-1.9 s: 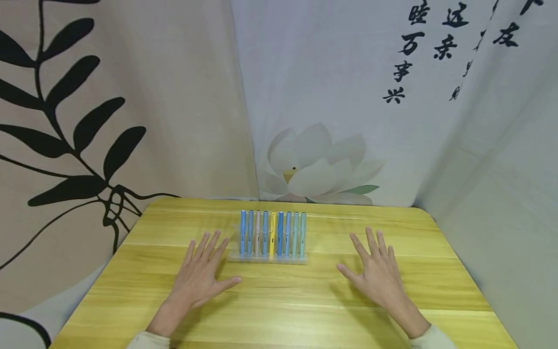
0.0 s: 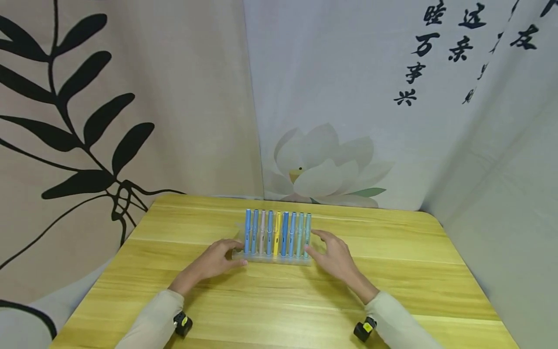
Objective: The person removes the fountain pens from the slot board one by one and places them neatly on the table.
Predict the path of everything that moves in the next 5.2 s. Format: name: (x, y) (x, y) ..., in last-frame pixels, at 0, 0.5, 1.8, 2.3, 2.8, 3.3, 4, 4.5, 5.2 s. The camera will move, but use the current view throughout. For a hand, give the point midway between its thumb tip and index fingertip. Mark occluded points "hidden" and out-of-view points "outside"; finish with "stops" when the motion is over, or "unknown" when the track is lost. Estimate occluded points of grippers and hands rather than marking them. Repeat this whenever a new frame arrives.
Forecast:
mint green fountain pen: (308, 237) (308, 236) (311, 233) (318, 233) (329, 237) (338, 245) (342, 254) (342, 258) (341, 261)
right hand: (303, 238) (301, 236) (306, 231) (313, 233) (323, 236) (332, 242) (336, 250) (337, 255) (336, 257)

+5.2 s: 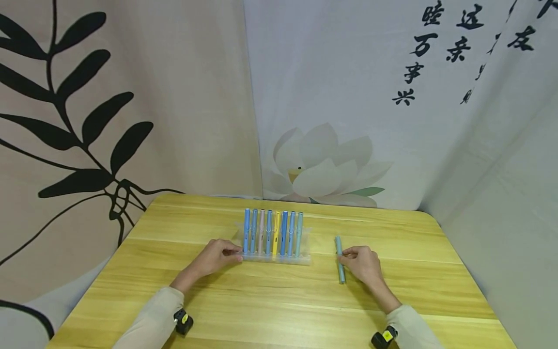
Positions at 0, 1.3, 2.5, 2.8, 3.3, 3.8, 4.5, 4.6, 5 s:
mint green fountain pen: (300, 236) (300, 236) (299, 236) (299, 235) (299, 233) (305, 229) (323, 231) (326, 232) (336, 234)
right hand: (335, 256) (310, 239) (292, 239) (292, 239) (292, 236) (299, 230) (316, 233) (319, 234) (329, 236)

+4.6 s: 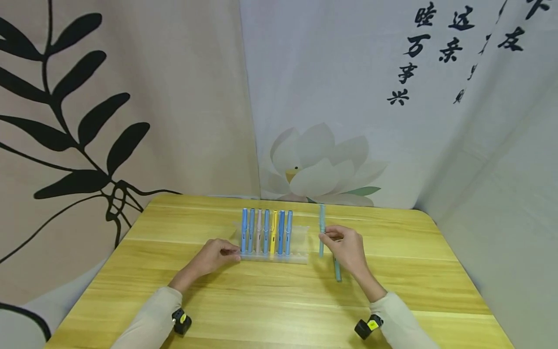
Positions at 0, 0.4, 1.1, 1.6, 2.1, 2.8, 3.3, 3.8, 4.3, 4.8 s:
mint green fountain pen: (322, 231) (332, 233) (344, 240) (346, 250) (346, 255) (344, 258) (341, 259) (342, 264) stops
right hand: (315, 233) (326, 235) (339, 241) (341, 250) (341, 255) (340, 258) (339, 258) (336, 246) (319, 236) (300, 237)

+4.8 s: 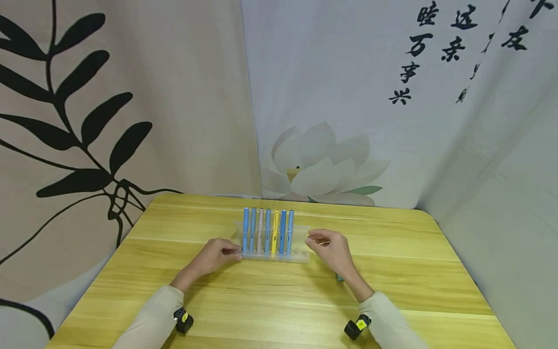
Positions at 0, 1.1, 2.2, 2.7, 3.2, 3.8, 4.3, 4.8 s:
light blue fountain pen: (289, 233) (290, 233) (292, 230) (299, 227) (311, 228) (327, 231) (338, 234) (348, 238)
right hand: (302, 237) (283, 236) (285, 232) (293, 229) (303, 229) (320, 233) (331, 235) (341, 239)

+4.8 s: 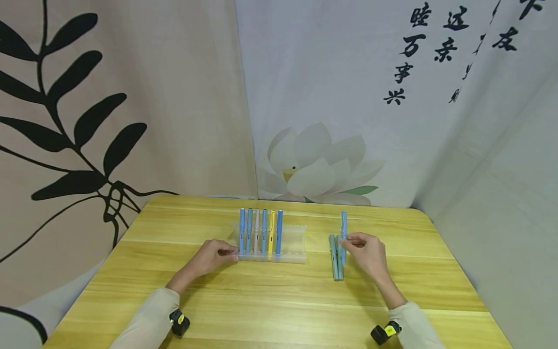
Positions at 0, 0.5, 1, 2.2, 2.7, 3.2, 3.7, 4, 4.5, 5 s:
light blue fountain pen: (344, 238) (351, 245) (351, 253) (350, 260) (349, 265) stops
right hand: (337, 239) (344, 246) (345, 253) (345, 258) (340, 244) (317, 237) (293, 237) (283, 238) (274, 236) (272, 238)

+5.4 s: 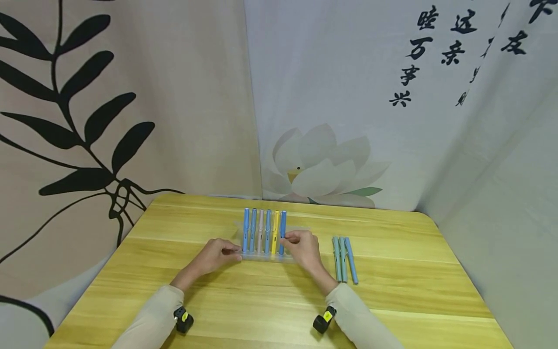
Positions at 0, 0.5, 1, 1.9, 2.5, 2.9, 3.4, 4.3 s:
darker blue fountain pen: (282, 234) (284, 228) (294, 227) (323, 230) (341, 236) (353, 243) (361, 252) (361, 259)
right hand: (275, 238) (278, 231) (288, 229) (317, 232) (334, 237) (346, 243) (355, 251) (356, 260)

